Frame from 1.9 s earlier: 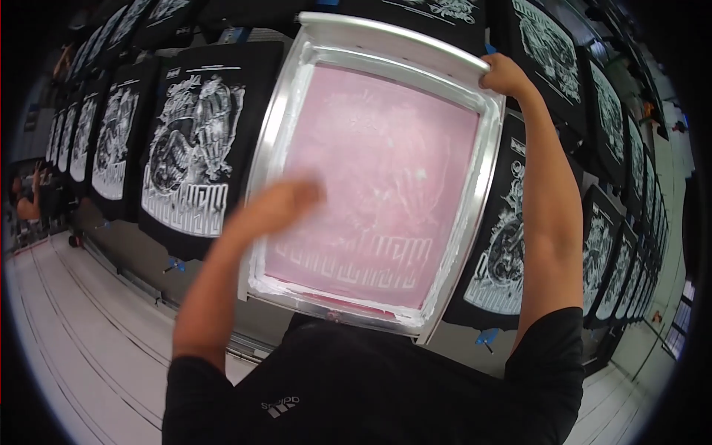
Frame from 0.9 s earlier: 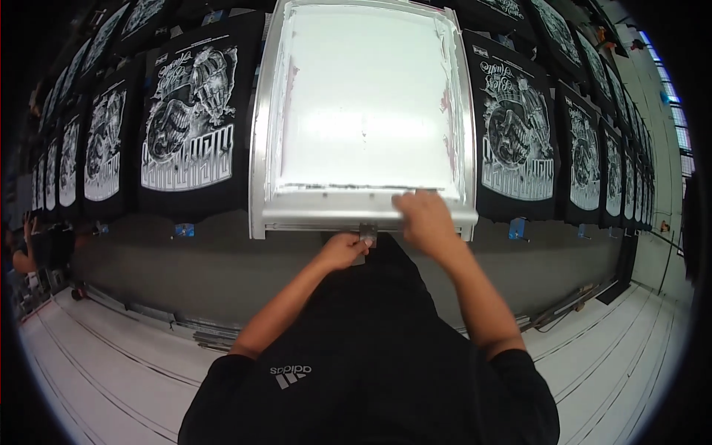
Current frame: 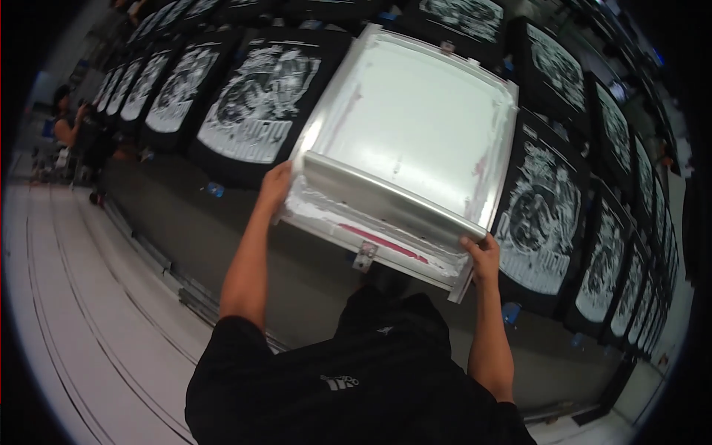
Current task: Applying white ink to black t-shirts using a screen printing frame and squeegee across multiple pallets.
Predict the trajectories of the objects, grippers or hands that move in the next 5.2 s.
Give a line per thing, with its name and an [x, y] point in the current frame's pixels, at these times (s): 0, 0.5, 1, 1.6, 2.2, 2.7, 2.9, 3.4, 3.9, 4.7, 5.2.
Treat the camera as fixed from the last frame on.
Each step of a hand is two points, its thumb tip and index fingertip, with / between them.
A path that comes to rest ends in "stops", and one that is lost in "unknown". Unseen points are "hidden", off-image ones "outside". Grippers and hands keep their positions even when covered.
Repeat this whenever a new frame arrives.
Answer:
aluminum screen printing frame with pink mesh: [406, 150] [523, 218] [526, 221] [520, 220] stops
long metal squeegee: [392, 200] [514, 282] [526, 270] [519, 283] [568, 189] [548, 246] [528, 308] [533, 272] [567, 148] [524, 297] [566, 145]
left hand: [286, 168]/[290, 166] [428, 241]/[424, 233] [455, 238]/[444, 233] [477, 257]/[472, 240] [532, 163]/[534, 155] [502, 231]/[513, 218] [479, 295]/[492, 283] [488, 256]/[500, 247] [534, 131]/[532, 118] [478, 282]/[491, 272] [534, 128]/[533, 115]
right hand: [464, 242]/[469, 231] [560, 316]/[565, 305] [570, 301]/[572, 292] [562, 312]/[566, 303] [595, 220]/[595, 213] [579, 274]/[579, 262] [562, 326]/[563, 313] [561, 300]/[564, 284] [595, 182]/[591, 170] [553, 318]/[557, 304] [593, 181]/[588, 169]

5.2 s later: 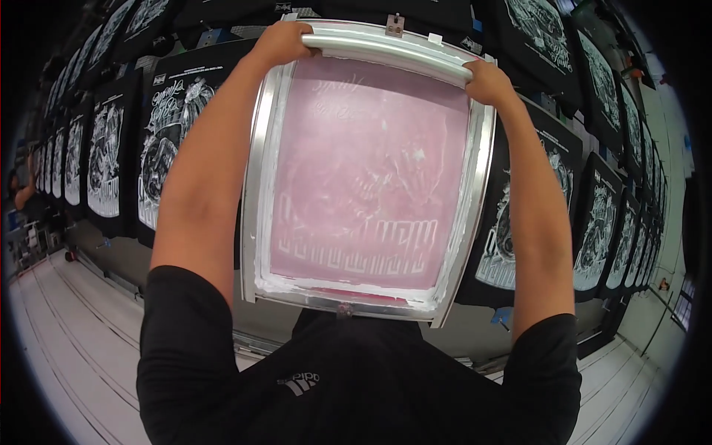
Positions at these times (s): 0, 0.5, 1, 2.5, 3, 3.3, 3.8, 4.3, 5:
aluminum screen printing frame with pink mesh: [367, 169] [367, 169] [363, 169] [436, 188] [503, 201] stops
long metal squeegee: [388, 50] [377, 33] [365, 95] [439, 285] [513, 274] [512, 264] [501, 287] [552, 206] [524, 296]
left hand: [312, 56]/[309, 39] [331, 319]/[322, 321] [348, 319]/[345, 324] [309, 273]/[307, 259] [435, 270]/[424, 258] [432, 258]/[422, 245] [470, 292]/[465, 274] [510, 194]/[512, 182] [473, 302]/[482, 291]
right hand: [470, 86]/[459, 70] [463, 61]/[455, 47] [430, 113]/[411, 94] [505, 303]/[510, 289] [560, 288]/[562, 276] [557, 281]/[559, 271] [551, 300]/[554, 289] [584, 225]/[581, 215] [559, 296]/[560, 287]

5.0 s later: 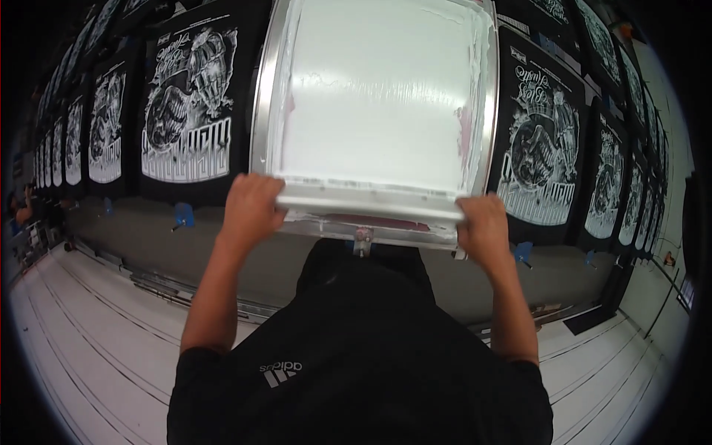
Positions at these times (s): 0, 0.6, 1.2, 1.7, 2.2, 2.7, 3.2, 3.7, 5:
aluminum screen printing frame with pink mesh: [376, 111] [376, 111] [376, 111] [376, 111] [376, 111] [376, 111] [376, 107] [379, 106] [482, 135]
long metal squeegee: [370, 202] [374, 170] [391, 18] [366, 225] [386, 49] outside outside [376, 183] [487, 213]
left hand: [280, 204]/[281, 186] [285, 172]/[293, 155] [309, 26]/[300, 16] [280, 229]/[287, 216] [307, 47]/[310, 35] outside [365, 269]/[354, 278] [369, 252]/[364, 260] [374, 200]/[367, 187]
right hand: [466, 218]/[461, 201] [459, 196]/[453, 174] [480, 54]/[473, 40] [455, 246]/[446, 227] [472, 78]/[465, 64] outside outside [427, 187]/[413, 170] [556, 243]/[558, 229]

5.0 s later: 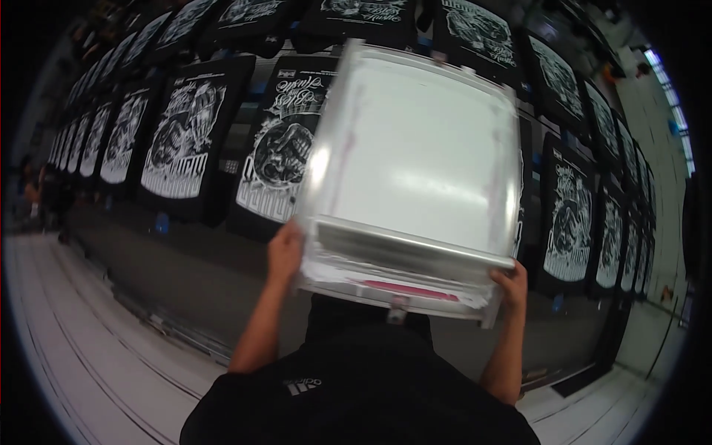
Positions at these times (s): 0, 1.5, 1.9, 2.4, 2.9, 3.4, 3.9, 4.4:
aluminum screen printing frame with pink mesh: [414, 180] [461, 194] stops
long metal squeegee: [409, 249] [460, 270] [493, 203] [478, 155] [472, 288] [481, 204] [492, 123] [468, 283]
left hand: [295, 229]/[295, 220] [417, 253]/[408, 231] [438, 190]/[437, 178] [425, 147]/[431, 133] [413, 289]/[420, 275] [422, 197]/[430, 184] [440, 114]/[431, 101] [403, 288]/[413, 274]
right hand: [490, 275]/[494, 262] [529, 285]/[529, 274] [542, 227]/[538, 216] [524, 178]/[521, 168] [522, 300]/[520, 287] [527, 225]/[525, 211] [535, 150]/[530, 138] [520, 295]/[516, 282]

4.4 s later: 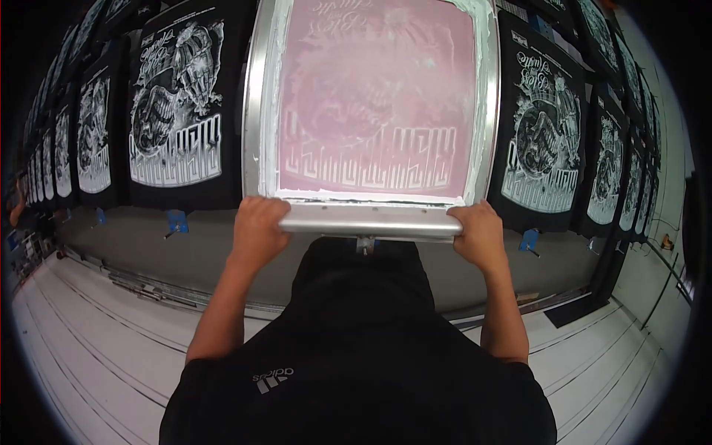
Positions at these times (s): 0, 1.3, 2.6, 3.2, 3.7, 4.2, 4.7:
aluminum screen printing frame with pink mesh: [373, 108] [373, 108] [373, 108] [452, 116] [538, 148] [535, 148] [541, 146]
long metal squeegee: [369, 220] outside [370, 195] [456, 202] [534, 207] [532, 188] [529, 210]
left hand: [280, 232]/[287, 215] [359, 262]/[347, 267] [316, 239]/[305, 244] [319, 202]/[314, 189] [458, 199]/[442, 189] [453, 177]/[439, 168] [506, 215]/[502, 195]
right hand: [461, 236]/[454, 217] outside [470, 223]/[471, 205] [539, 223]/[541, 209] [582, 229]/[583, 218] [580, 213]/[580, 202] [578, 232]/[580, 224]

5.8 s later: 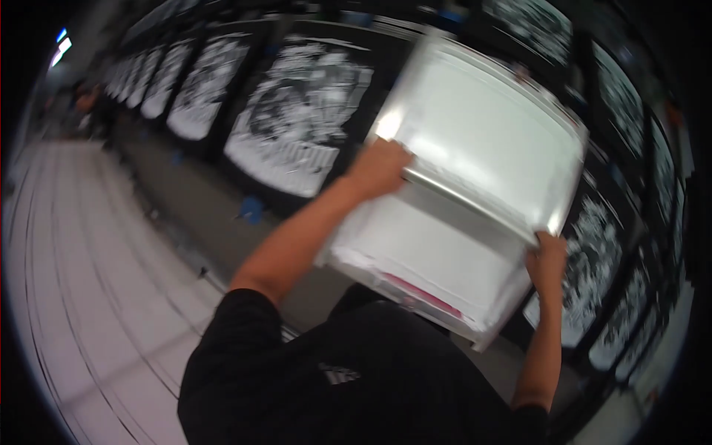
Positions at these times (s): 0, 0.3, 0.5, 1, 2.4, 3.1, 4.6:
long metal squeegee: [469, 207] [445, 267] [451, 276] [415, 304] [425, 293] [488, 155] [513, 96]
left hand: [401, 174]/[404, 165] [372, 240]/[373, 233] [371, 237]/[372, 230] [345, 273]/[353, 263] [347, 261]/[359, 250] [420, 127]/[429, 114] [458, 73]/[456, 62]
right hand: [534, 253]/[537, 236] [520, 312]/[523, 296] [525, 324]/[530, 308] [480, 341]/[483, 326] [492, 333]/[491, 317] [543, 208]/[545, 189] [566, 147]/[561, 131]

